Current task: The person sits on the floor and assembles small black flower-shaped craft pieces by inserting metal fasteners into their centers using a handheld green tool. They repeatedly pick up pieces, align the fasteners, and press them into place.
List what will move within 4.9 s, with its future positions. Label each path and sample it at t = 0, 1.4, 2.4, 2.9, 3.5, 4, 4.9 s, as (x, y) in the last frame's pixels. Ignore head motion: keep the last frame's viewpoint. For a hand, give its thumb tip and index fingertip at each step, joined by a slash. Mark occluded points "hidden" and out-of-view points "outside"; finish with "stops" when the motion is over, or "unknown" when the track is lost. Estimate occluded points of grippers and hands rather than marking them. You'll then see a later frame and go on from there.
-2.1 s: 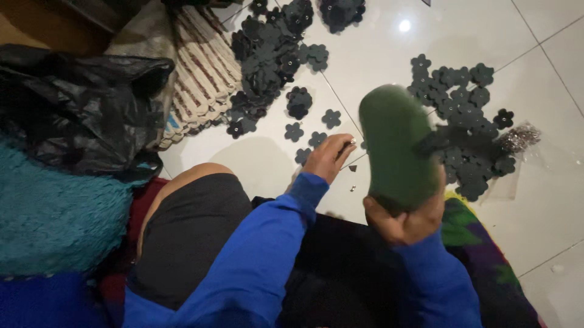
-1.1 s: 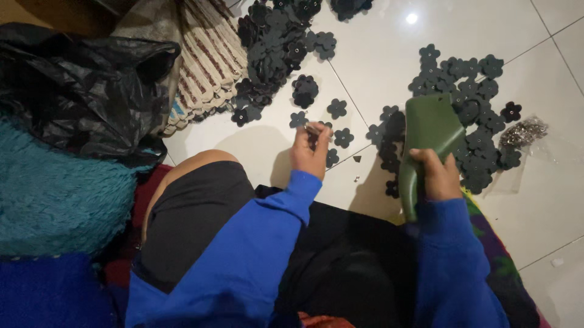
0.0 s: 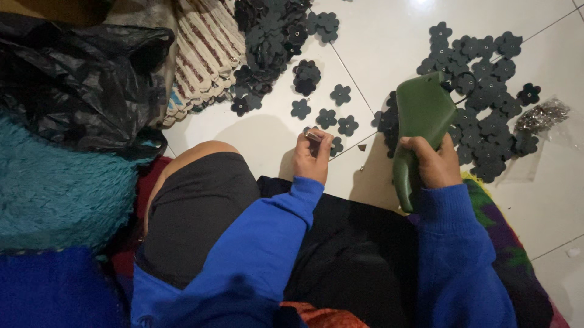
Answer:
green shoe last: (421, 129) (417, 128) (415, 128) (415, 128) (405, 123) (374, 138) (397, 138)
metal rod punch: (313, 136) (320, 139) (313, 132) (314, 131) (328, 143) (332, 143) (329, 138)
left hand: (330, 138)/(325, 136) (333, 138)/(330, 134) (323, 131)/(318, 126) (326, 133)/(322, 128) (339, 141)/(334, 134) (342, 141)/(338, 133) (337, 138)/(334, 132)
right hand: (410, 140)/(416, 130) (404, 140)/(416, 127) (402, 141)/(414, 129) (401, 141)/(414, 131) (381, 176)/(413, 130) (360, 186)/(395, 132) (390, 165)/(398, 142)

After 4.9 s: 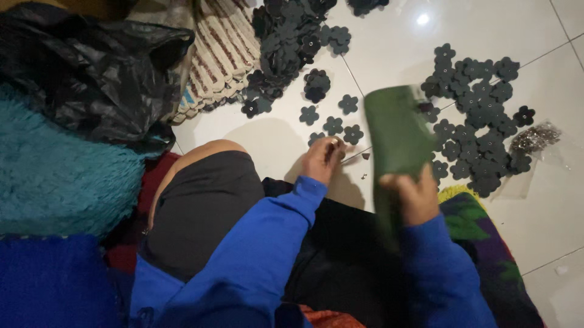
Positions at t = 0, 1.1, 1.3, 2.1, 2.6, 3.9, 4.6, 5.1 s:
green shoe last: (398, 150) (438, 152) (437, 151) (439, 136) (385, 142) (427, 141) (420, 140) (419, 141)
metal rod punch: (331, 147) (317, 115) (316, 114) (329, 126) (333, 127) (293, 125) (296, 131) (295, 130)
left hand: (340, 147)/(337, 141) (331, 119)/(324, 114) (331, 119)/(324, 114) (340, 124)/(336, 119) (342, 124)/(338, 116) (311, 123)/(306, 120) (313, 129)/(306, 126) (313, 129)/(306, 125)
right hand: (391, 176)/(399, 155) (442, 154)/(416, 153) (441, 153)/(414, 153) (398, 183)/(429, 155) (365, 180)/(396, 142) (419, 142)/(424, 134) (410, 143)/(415, 134) (407, 144)/(415, 134)

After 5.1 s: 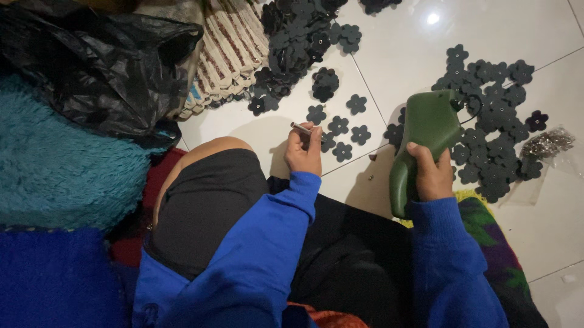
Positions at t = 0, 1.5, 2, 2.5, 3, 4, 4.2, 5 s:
green shoe last: (426, 143) (362, 152) (374, 150) (416, 141) (452, 143) (436, 146) (431, 144) (419, 132)
metal rod punch: (301, 128) (324, 145) (328, 139) (314, 129) (332, 83) (338, 87) (346, 91) (356, 102)
left hand: (320, 128)/(312, 123) (332, 144)/(330, 131) (335, 139)/(329, 130) (329, 127)/(323, 127) (348, 86)/(343, 81) (352, 90)/(348, 87) (359, 96)/(353, 91) (366, 101)/(361, 90)
right hand: (415, 146)/(423, 136) (350, 193)/(373, 150) (355, 195)/(380, 142) (401, 162)/(415, 137) (451, 150)/(422, 155) (435, 152)/(410, 159) (422, 154)/(421, 143) (391, 166)/(424, 133)

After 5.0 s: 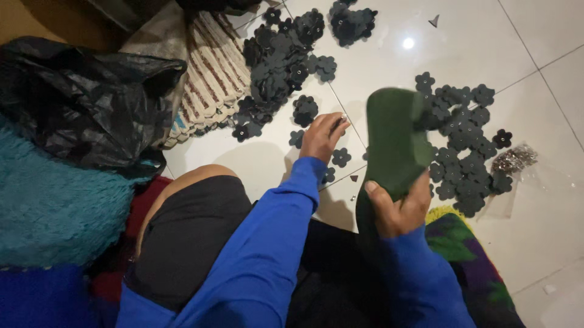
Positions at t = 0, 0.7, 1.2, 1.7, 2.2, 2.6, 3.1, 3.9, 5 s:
green shoe last: (396, 153) (387, 158) (414, 162) (381, 171) (380, 177) (377, 184) (387, 168) (376, 159) (348, 190)
metal rod punch: (338, 125) (340, 126) (316, 94) (285, 156) (295, 161) (294, 151) (302, 156) stops
left hand: (347, 124)/(342, 114) (348, 124)/(344, 115) (332, 97)/(331, 92) (293, 158)/(288, 166) (296, 166)/(289, 158) (294, 156)/(285, 143) (301, 163)/(293, 151) (301, 160)/(292, 148) (307, 162)/(295, 146)
right hand: (373, 186)/(401, 154) (356, 190)/(395, 150) (422, 171)/(389, 164) (376, 206)/(402, 159) (371, 212)/(402, 165) (373, 216)/(397, 170) (374, 199)/(411, 158) (364, 193)/(396, 148) (349, 226)/(364, 173)

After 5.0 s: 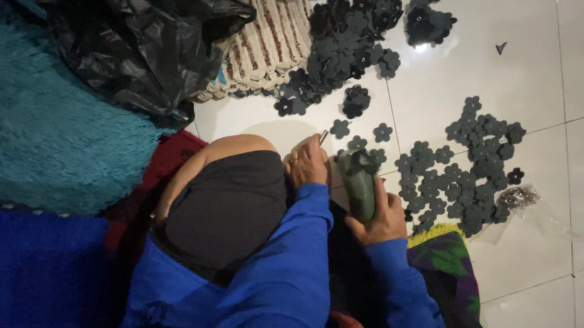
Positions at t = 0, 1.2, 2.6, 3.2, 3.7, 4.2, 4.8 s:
green shoe last: (359, 187) (385, 201) (448, 179) (465, 185) (485, 195) (472, 187) (479, 190)
metal rod punch: (322, 138) (325, 136) (372, 151) (422, 118) (331, 143) (382, 155) (302, 146)
black flower piece: (361, 174) (361, 174) (361, 174) (361, 174) (361, 174) (361, 174) (319, 173)
left hand: (323, 149)/(315, 129) (322, 141)/(316, 126) (363, 149)/(368, 143) (413, 127)/(415, 121) (334, 153)/(328, 141) (382, 162)/(376, 157) (303, 167)/(297, 156)
right hand: (349, 220)/(380, 175) (368, 232)/(402, 191) (431, 190)/(439, 178) (449, 190)/(458, 180) (474, 196)/(475, 185) (462, 191)/(463, 180) (468, 192)/(465, 176)

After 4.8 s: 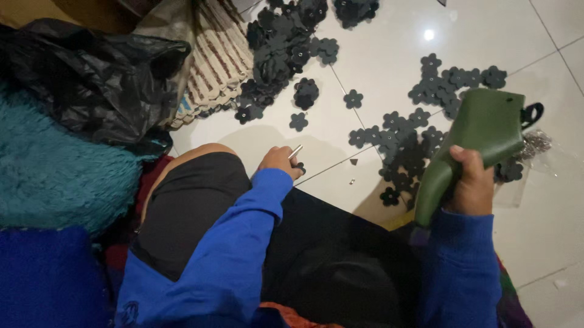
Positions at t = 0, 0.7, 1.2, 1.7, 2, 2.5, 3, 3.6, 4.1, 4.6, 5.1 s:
green shoe last: (474, 148) (465, 148) (462, 149) (459, 150) (458, 150) (461, 154) (454, 152) (422, 150) (423, 152) (409, 152) (409, 152)
metal rod punch: (295, 152) (312, 140) (359, 165) (361, 182) (362, 182) (350, 97) (389, 123) (290, 121) (301, 120) (319, 126) (314, 140)
black flower piece: (297, 169) (320, 156) (344, 156) (371, 156) (371, 156) hidden hidden hidden hidden hidden hidden
left hand: (301, 172)/(293, 162) (318, 153)/(316, 149) (351, 161)/(361, 156) (355, 168)/(368, 164) (354, 170)/(369, 165) (356, 104)/(356, 91) (392, 130)/(391, 125) (300, 122)/(291, 112) (308, 127)/(302, 118) (309, 126)/(309, 125) (311, 147)/(308, 141)
right hand: (459, 152)/(459, 137) (453, 152)/(449, 141) (449, 153)/(447, 143) (446, 153)/(442, 142) (444, 154)/(444, 144) (450, 157)/(449, 150) (438, 155)/(444, 145) (403, 165)/(440, 140) (403, 171)/(445, 140) (399, 156)/(429, 132) (320, 126)/(316, 115)

